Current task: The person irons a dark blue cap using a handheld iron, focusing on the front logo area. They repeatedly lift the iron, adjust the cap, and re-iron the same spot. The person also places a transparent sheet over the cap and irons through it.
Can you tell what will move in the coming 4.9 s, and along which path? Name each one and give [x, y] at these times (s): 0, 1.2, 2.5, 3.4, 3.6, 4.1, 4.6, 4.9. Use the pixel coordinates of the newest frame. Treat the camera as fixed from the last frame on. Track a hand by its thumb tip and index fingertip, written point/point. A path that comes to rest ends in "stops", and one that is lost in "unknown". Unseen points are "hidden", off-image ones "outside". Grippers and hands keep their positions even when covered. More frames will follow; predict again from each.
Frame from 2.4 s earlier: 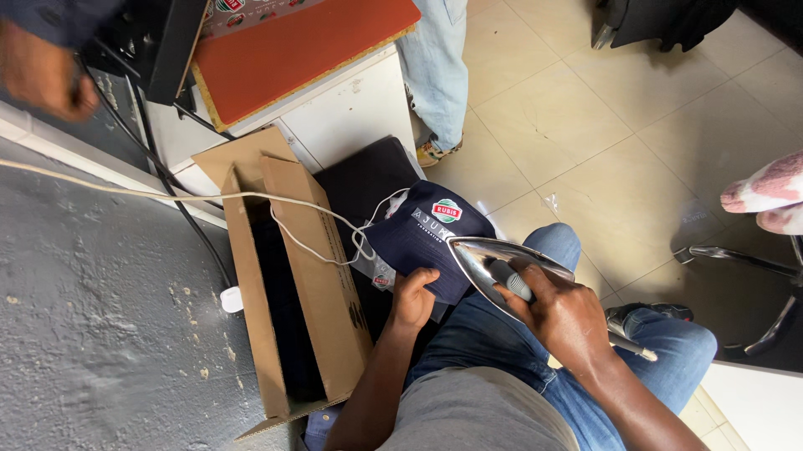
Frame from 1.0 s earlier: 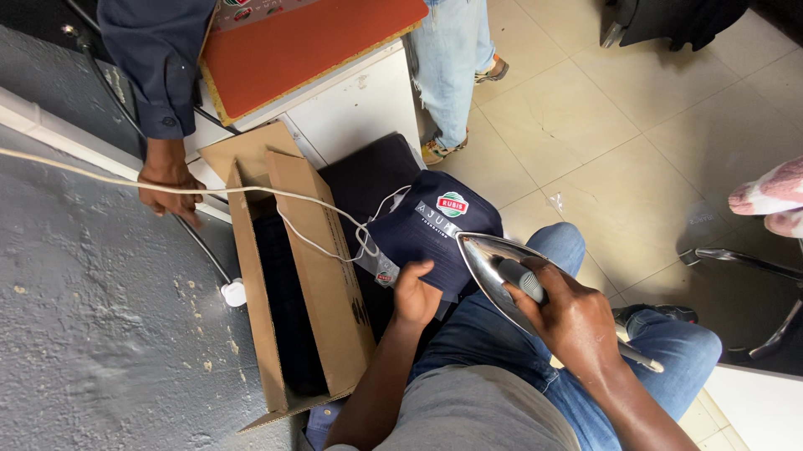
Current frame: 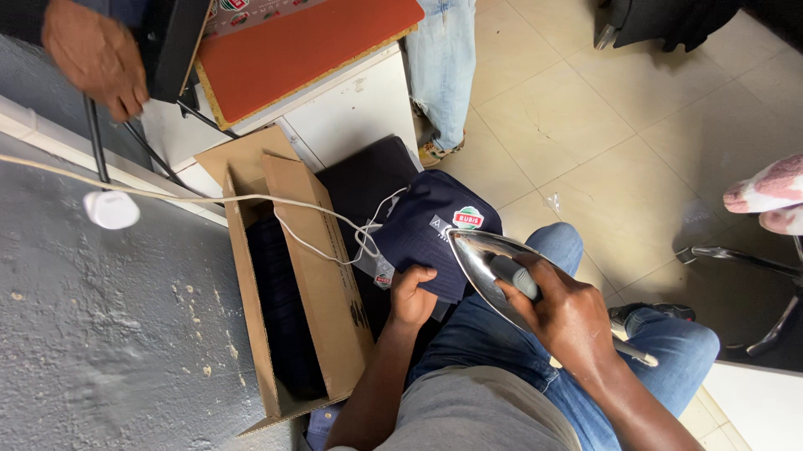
handheld chrome iron: [506, 278] [505, 278] [504, 281] [511, 278] [512, 278] [514, 281] [531, 283] [529, 284]
left hand: [430, 272]/[427, 242] [439, 284]/[437, 253] [447, 285]/[442, 263] [442, 281]/[433, 242] [443, 283]/[437, 254] [440, 284]/[431, 248] [441, 280]/[433, 235] [440, 282]/[431, 236]
right hand: [502, 289]/[516, 260] [500, 288]/[514, 258] [500, 290]/[516, 263] [506, 289]/[521, 263] [508, 291]/[523, 262] [508, 294]/[522, 264] [535, 296]/[547, 277] [534, 296]/[545, 276]

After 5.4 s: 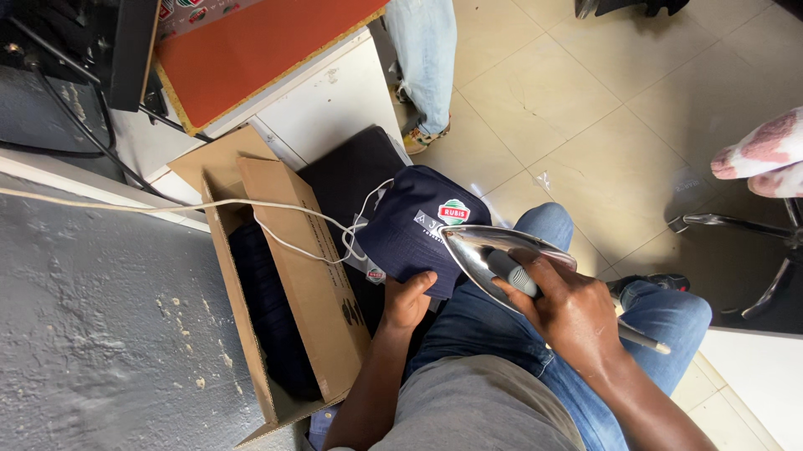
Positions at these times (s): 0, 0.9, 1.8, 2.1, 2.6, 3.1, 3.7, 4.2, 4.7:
left hand: [435, 273]/[416, 234] [435, 274]/[426, 235] [421, 267]/[416, 232] [400, 252]/[407, 227] [429, 263]/[422, 227] [426, 270]/[425, 232] [441, 272]/[429, 231] [446, 277]/[444, 260] [436, 274]/[427, 236]
right hand: [502, 281]/[510, 254] [498, 282]/[514, 248] [503, 282]/[513, 259] [517, 274]/[535, 252] [514, 277]/[534, 256] [501, 284]/[516, 251] [510, 280]/[520, 259] [503, 281]/[522, 252] [498, 281]/[512, 251]

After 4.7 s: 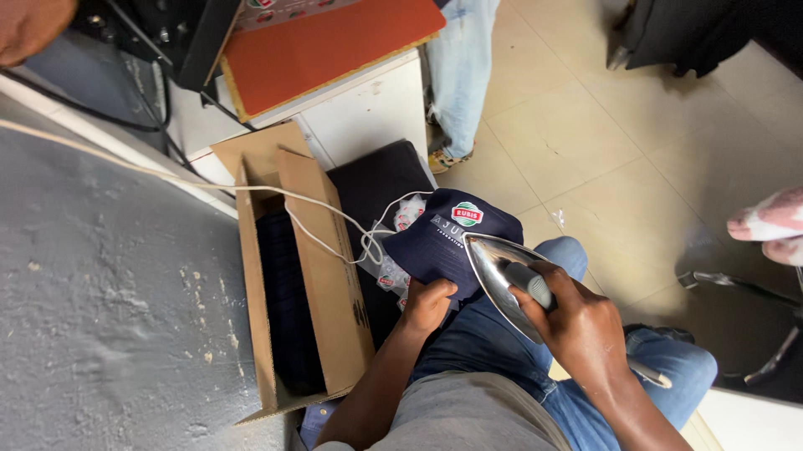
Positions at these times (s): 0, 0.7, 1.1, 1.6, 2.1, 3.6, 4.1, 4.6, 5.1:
dark blue cap with logo: [449, 242] [429, 241] [427, 241] [434, 235] stops
handheld chrome iron: [516, 283] [511, 276] [506, 274] [509, 278] [504, 278] [510, 273] [508, 278] [501, 277] [500, 276]
left hand: [453, 284]/[449, 247] [443, 270]/[434, 240] [438, 265]/[430, 239] [450, 283]/[434, 283] [446, 276]/[439, 238] [437, 267]/[429, 237] [444, 273]/[434, 245] [447, 277]/[437, 248] [445, 275]/[434, 241]
right hand: [516, 295]/[533, 268] [511, 285]/[528, 258] [507, 282]/[524, 257] [510, 289]/[528, 259] [504, 290]/[524, 262] [511, 285]/[530, 258] [509, 287]/[530, 260] [501, 287]/[518, 260] [498, 286]/[517, 261]

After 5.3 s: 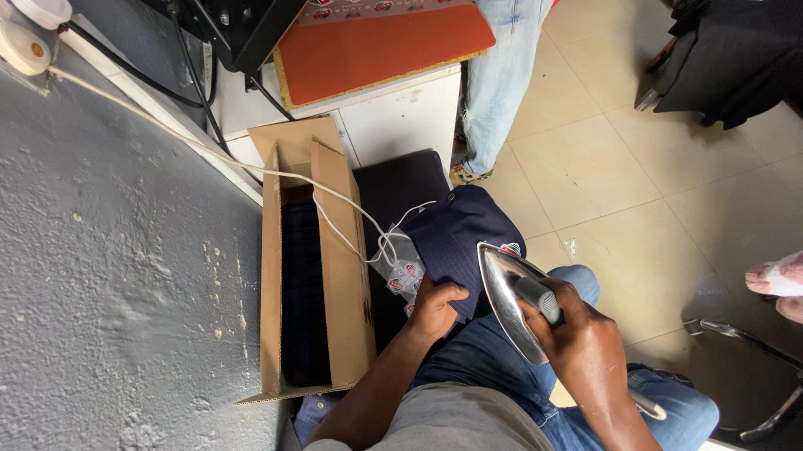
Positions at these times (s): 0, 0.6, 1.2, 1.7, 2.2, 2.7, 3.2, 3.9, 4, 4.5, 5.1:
handheld chrome iron: [526, 299] [553, 304] [549, 310] [542, 306] [537, 294] [536, 291] [540, 295] [536, 299] [534, 297] [535, 302] [525, 298]
left hand: [464, 290]/[457, 259] [453, 281]/[463, 253] [458, 282]/[459, 247] [460, 283]/[463, 249] [465, 281]/[463, 242] [464, 287]/[463, 251] [459, 290]/[460, 251] [470, 301]/[465, 261] [472, 301]/[464, 257] [465, 298]/[467, 261] [457, 284]/[468, 248]
right hand: [521, 308]/[544, 288] [553, 311]/[579, 300] [547, 317]/[569, 294] [536, 313]/[554, 292] [535, 303]/[549, 286] [535, 299]/[552, 288] [537, 305]/[553, 287] [537, 308]/[551, 289] [532, 308]/[546, 289] [526, 312]/[546, 286] [521, 307]/[541, 281]

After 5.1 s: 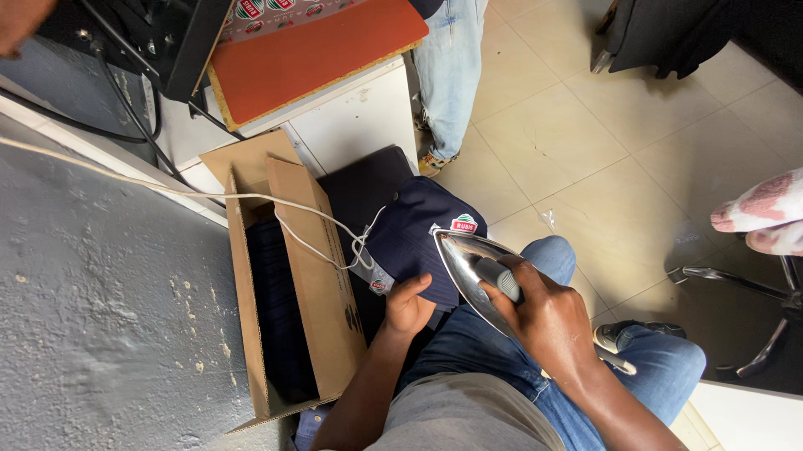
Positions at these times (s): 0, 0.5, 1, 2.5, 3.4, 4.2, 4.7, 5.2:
dark blue cap with logo: [424, 238] [424, 240] [423, 242] [407, 246] [326, 275] [345, 275] [379, 261] [424, 247]
handheld chrome iron: [491, 279] [494, 281] [493, 282] [530, 253] [381, 169] [357, 156] stops
left hand: [426, 276]/[433, 239] [436, 284]/[433, 248] [433, 283]/[436, 246] [406, 278]/[402, 244] [342, 311]/[337, 299] [364, 308]/[366, 319] [402, 313]/[388, 285] [449, 312]/[449, 302]
right hand: [488, 289]/[503, 259] [488, 291]/[505, 263] [489, 291]/[504, 265] [532, 252]/[570, 259] [389, 176]/[387, 185] [362, 162]/[369, 154] [432, 161]/[429, 156] [459, 247]/[465, 251]

